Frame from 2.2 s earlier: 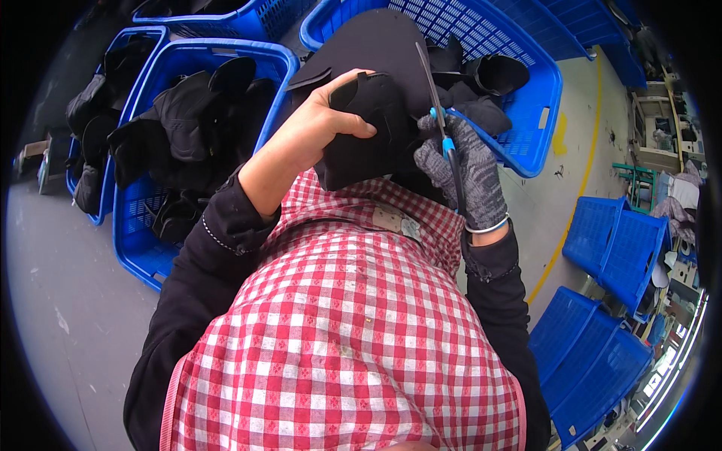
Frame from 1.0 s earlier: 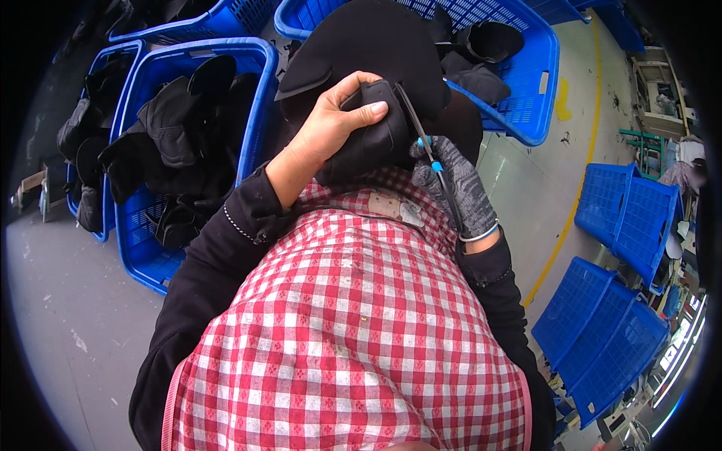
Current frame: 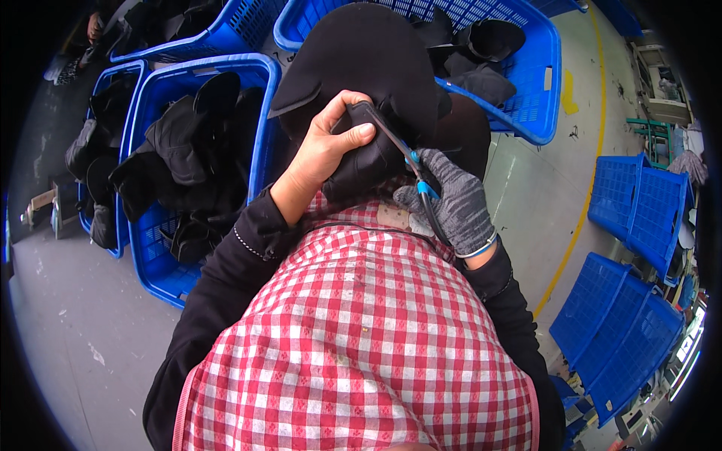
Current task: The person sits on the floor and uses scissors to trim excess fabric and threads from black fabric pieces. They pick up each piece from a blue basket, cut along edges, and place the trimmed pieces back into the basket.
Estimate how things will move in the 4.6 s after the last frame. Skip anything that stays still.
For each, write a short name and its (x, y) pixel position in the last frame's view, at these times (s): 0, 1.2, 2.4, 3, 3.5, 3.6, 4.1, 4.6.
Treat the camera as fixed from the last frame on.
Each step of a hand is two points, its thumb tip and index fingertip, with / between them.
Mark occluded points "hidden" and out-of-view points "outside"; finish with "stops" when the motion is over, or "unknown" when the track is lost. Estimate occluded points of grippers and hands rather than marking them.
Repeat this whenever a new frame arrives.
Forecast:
blue-handled scissors: (419, 176) (430, 185) (469, 198) (479, 197) (494, 196) (494, 196) (490, 192) (538, 142)
black fabric shoe upper: (361, 99) (373, 104) (416, 124) (419, 125) (422, 124) (422, 124) (423, 125) (418, 118)
left hand: (376, 130)/(369, 106) (399, 146)/(397, 123) (429, 165)/(424, 140) (433, 169)/(429, 145) (435, 175)/(433, 151) (435, 174)/(434, 151) (435, 175)/(434, 152) (430, 137)/(430, 130)
right hand: (404, 190)/(418, 154) (406, 196)/(425, 163) (452, 206)/(449, 193) (464, 214)/(461, 194) (488, 215)/(480, 201) (489, 215)/(482, 200) (478, 215)/(480, 184) (537, 146)/(512, 138)

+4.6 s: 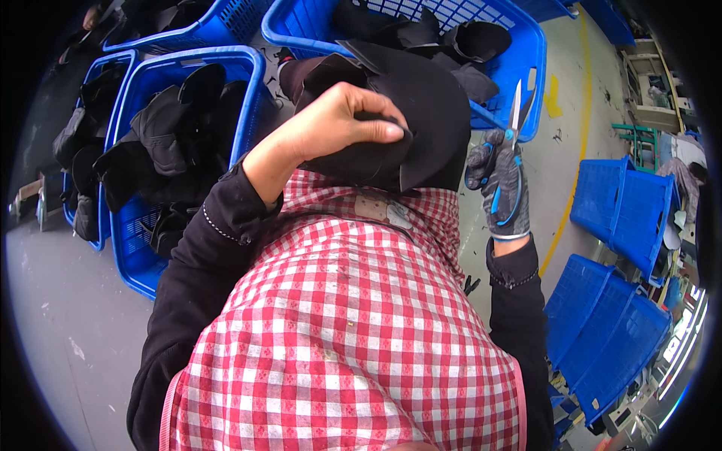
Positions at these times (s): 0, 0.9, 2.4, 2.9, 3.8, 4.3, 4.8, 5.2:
blue-handled scissors: (510, 140) (459, 113) (442, 74) (447, 62) (482, 89) (478, 87) (480, 85) (485, 86)
black fabric shoe upper: (389, 115) (365, 83) (418, 131) (401, 129) (444, 142) (442, 140) (445, 138) (447, 136)
left hand: (399, 133)/(400, 127) (358, 165)/(359, 79) (387, 89)/(394, 72) (390, 67)/(402, 51) (434, 72)/(441, 70) (435, 67)/(441, 67) (439, 60)/(449, 60) (463, 22)/(467, 16)
right hand: (509, 143)/(484, 136) (404, 121)/(417, 89) (427, 90)/(420, 71) (442, 95)/(431, 84) (530, 108)/(524, 101) (526, 108)/(513, 89) (509, 109)/(514, 99) (510, 110)/(513, 100)

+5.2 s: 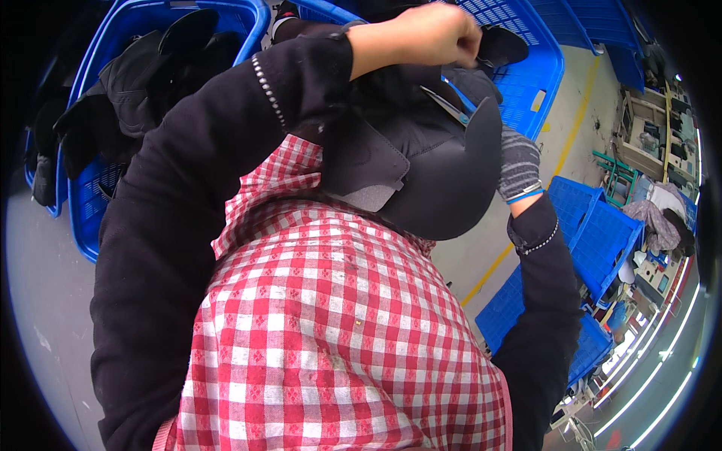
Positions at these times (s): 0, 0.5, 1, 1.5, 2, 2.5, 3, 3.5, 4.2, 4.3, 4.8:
blue-handled scissors: (458, 115) (499, 146) (551, 146) (517, 143) (519, 76) (509, 127) (488, 234) (507, 348) (375, 342) (383, 318) (490, 423)
black fabric shoe upper: (408, 156) (398, 144) (393, 73) (393, 32) (130, 170) hidden hidden hidden (60, 362) stops
black fabric shoe upper: hidden hidden hidden hidden (416, 14) (416, 14) (419, 3) (258, 377) (262, 247) (275, 249) (269, 279)
left hand: (463, 56)/(469, 50) (316, 79)/(344, 50) (282, 112)/(285, 111) (277, 106)/(275, 95) (99, 206)/(72, 185) outside outside unknown
right hand: (476, 144)/(482, 134) (487, 146)/(492, 128) (527, 139)/(532, 128) (493, 136)/(499, 124) (500, 68)/(502, 60) (504, 131)/(494, 111) (489, 237)/(474, 192) (498, 364)/(515, 306) (321, 356)/(350, 302) (331, 339)/(358, 282) (390, 430)/(457, 381)

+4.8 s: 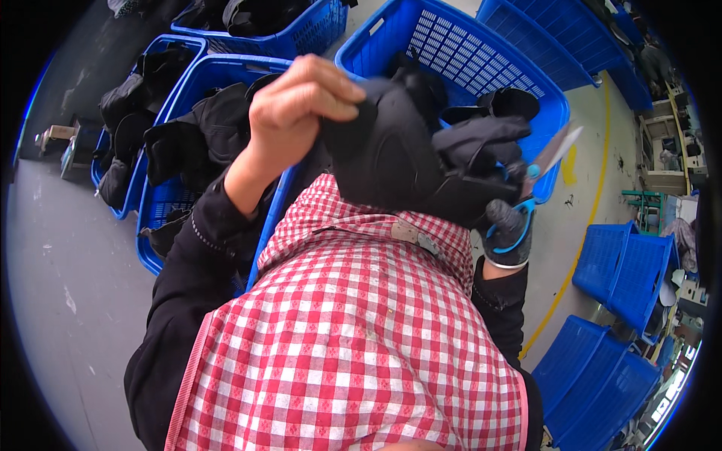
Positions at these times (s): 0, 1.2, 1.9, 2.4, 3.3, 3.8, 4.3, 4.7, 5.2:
blue-handled scissors: (530, 177) (462, 180) (462, 203) (467, 202) (471, 199) (474, 207) stops
black fabric shoe upper: (417, 158) (411, 129) (420, 135) (421, 136) (438, 134) (444, 143) stops
left hand: (330, 109)/(340, 110) (412, 106)/(403, 50) (422, 126)/(401, 66) (424, 128)/(405, 65) (429, 128)/(408, 70) (431, 132)/(411, 74) (434, 134)/(414, 75) stops
right hand: (487, 201)/(500, 160) (431, 185)/(451, 158) (442, 206)/(443, 185) (449, 208)/(449, 191) (464, 205)/(464, 189) (464, 212)/(463, 197) stops

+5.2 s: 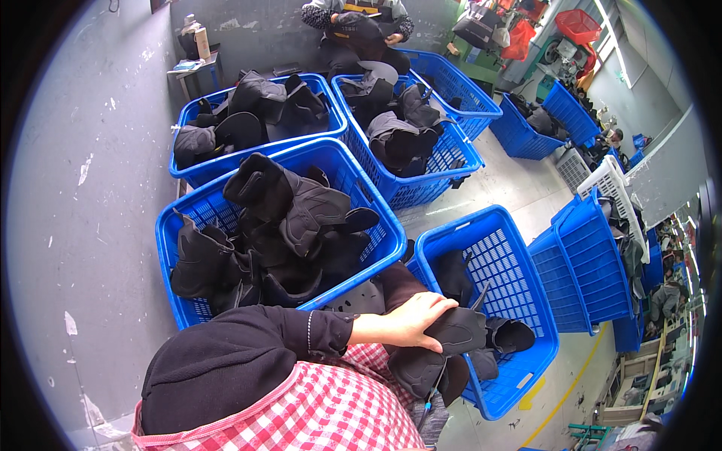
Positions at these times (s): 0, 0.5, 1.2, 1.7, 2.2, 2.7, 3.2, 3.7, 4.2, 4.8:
blue-handled scissors: (430, 400) (429, 400) (428, 401) (427, 401) (427, 401) (427, 400) (426, 401) (466, 406) (458, 391) (445, 377)
black fabric shoe upper: (442, 346) (441, 347) (441, 348) (440, 347) (440, 347) (439, 347) (438, 348) (436, 328) (428, 318) (418, 335)
left hand: (438, 349)/(457, 304) (438, 349)/(455, 304) (437, 348)/(454, 303) (436, 349)/(454, 303) (435, 348)/(453, 304) (435, 348)/(453, 301) (434, 347)/(451, 300) (430, 331)/(434, 286) (437, 270)/(437, 283) (468, 328)/(454, 323)
right hand: (420, 397)/(425, 388) (420, 398)/(424, 389) (420, 397)/(425, 388) (417, 397)/(424, 388) (417, 398)/(424, 389) (417, 397)/(422, 388) (421, 396)/(421, 389) (462, 403)/(461, 392) (473, 412)/(436, 391) (441, 394)/(436, 384)

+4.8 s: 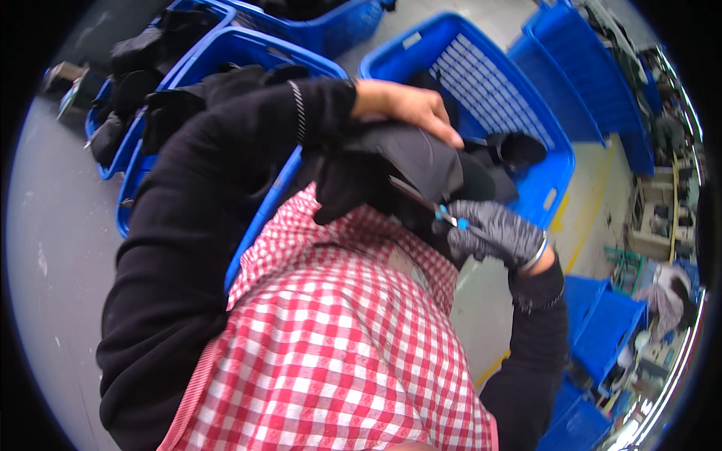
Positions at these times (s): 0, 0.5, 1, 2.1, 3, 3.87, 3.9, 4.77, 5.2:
blue-handled scissors: (449, 218) (492, 194) (480, 188) (407, 201) (479, 214) (463, 251) (460, 251) (458, 247) (450, 246)
black fabric shoe upper: (400, 171) (402, 169) (400, 171) (401, 113) (425, 152) (441, 170) stops
left hand: (457, 145)/(440, 144) (459, 146)/(439, 142) (344, 151)/(367, 121) (366, 79)/(387, 68) (415, 213)/(442, 157) (435, 175)/(453, 101) (435, 176)/(452, 101) (432, 185)/(452, 107) (429, 185)/(450, 106)
right hand: (449, 243)/(442, 228) (478, 204)/(471, 186) (453, 182)/(462, 159) (405, 193)/(390, 195) (455, 209)/(469, 193) (450, 251)/(459, 236) (444, 251)/(453, 235) (447, 250)/(455, 229) (438, 249)/(444, 228)

